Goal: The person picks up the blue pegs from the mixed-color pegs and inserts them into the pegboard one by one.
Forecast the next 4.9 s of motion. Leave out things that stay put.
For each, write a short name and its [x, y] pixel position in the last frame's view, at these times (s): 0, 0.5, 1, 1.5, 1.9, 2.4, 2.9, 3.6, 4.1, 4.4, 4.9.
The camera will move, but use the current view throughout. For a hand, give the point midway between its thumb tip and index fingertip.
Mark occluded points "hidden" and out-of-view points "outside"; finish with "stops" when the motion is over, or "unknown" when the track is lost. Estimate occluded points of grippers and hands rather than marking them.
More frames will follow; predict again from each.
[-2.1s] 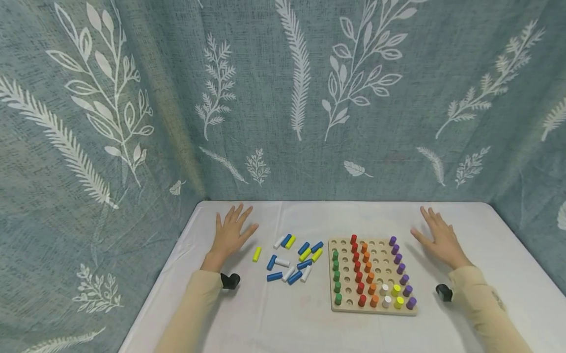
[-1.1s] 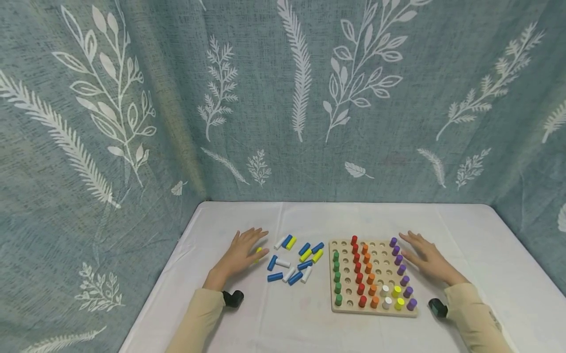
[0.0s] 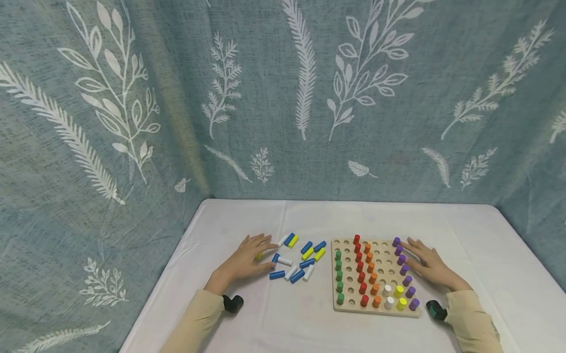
blue peg: [275, 259] [274, 260] [275, 258] [274, 251] [276, 244] [278, 238] [284, 235] [292, 230] [303, 229] [312, 228] [322, 229]
left hand: [266, 253] [266, 257] [266, 256] [266, 248] [267, 243] [268, 236] [275, 233] [284, 228] [294, 227] [302, 227] [312, 227]

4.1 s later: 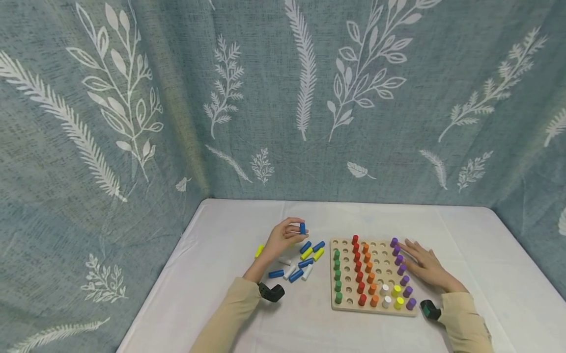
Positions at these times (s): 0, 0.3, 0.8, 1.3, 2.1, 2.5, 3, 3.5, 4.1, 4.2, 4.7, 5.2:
blue peg: [302, 228] [311, 228] [321, 229] [329, 230] [341, 231] [344, 234] [345, 236] [345, 237] stops
left hand: [294, 227] [302, 226] [311, 227] [318, 228] [329, 230] [333, 233] [334, 234] [334, 236] [332, 235] [331, 235] [317, 228] [299, 224]

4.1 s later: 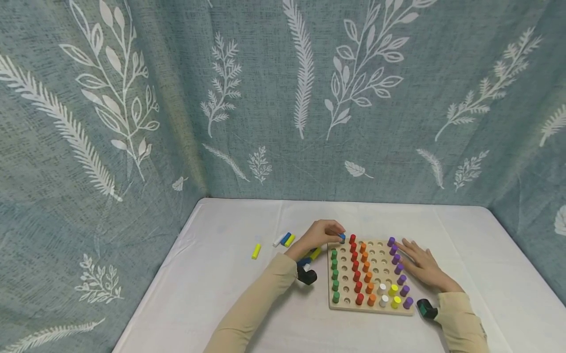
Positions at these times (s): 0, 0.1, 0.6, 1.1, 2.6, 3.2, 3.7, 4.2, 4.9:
blue peg: [285, 238] [285, 238] [285, 238] [285, 238] [285, 238] [286, 236] [287, 229] [291, 220] [294, 215]
left hand: [330, 234] [329, 233] [315, 226] [297, 223] [276, 238] [277, 236] [278, 227] [281, 218] [286, 215]

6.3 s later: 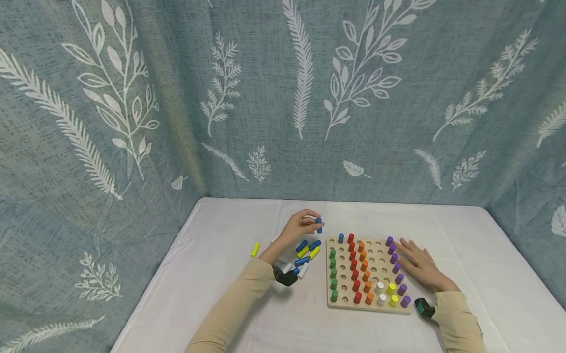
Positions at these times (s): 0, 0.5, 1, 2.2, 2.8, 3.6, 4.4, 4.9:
blue peg: [319, 226] [331, 233] [336, 239] [342, 243] stops
left hand: [308, 219] [320, 229] [326, 236] [330, 240] [330, 239] [317, 235] [305, 236] [295, 242]

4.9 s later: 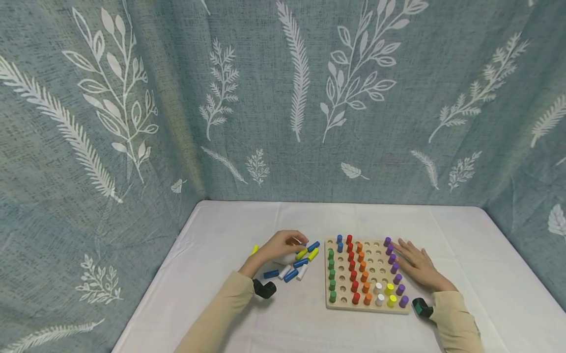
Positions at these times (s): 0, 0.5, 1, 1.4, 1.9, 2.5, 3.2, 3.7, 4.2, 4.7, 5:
blue peg: [272, 274] [272, 274] [272, 274] [272, 274] [271, 275] [272, 272] [283, 263] [294, 261] [306, 256] [314, 253] [320, 250]
left hand: [294, 243] [285, 249] [276, 258] [269, 268] [264, 275] [264, 271] [274, 261] [286, 259] [296, 253] [305, 251] [311, 248]

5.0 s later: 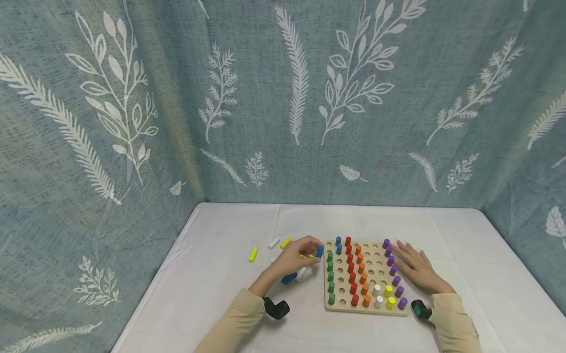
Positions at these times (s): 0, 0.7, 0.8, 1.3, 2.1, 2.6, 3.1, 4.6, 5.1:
blue peg: [319, 252] [331, 248] [333, 248] [337, 250] [339, 254] stops
left hand: [310, 250] [321, 245] [322, 245] [327, 247] [330, 252] [331, 254] [329, 252] [297, 245] [293, 246]

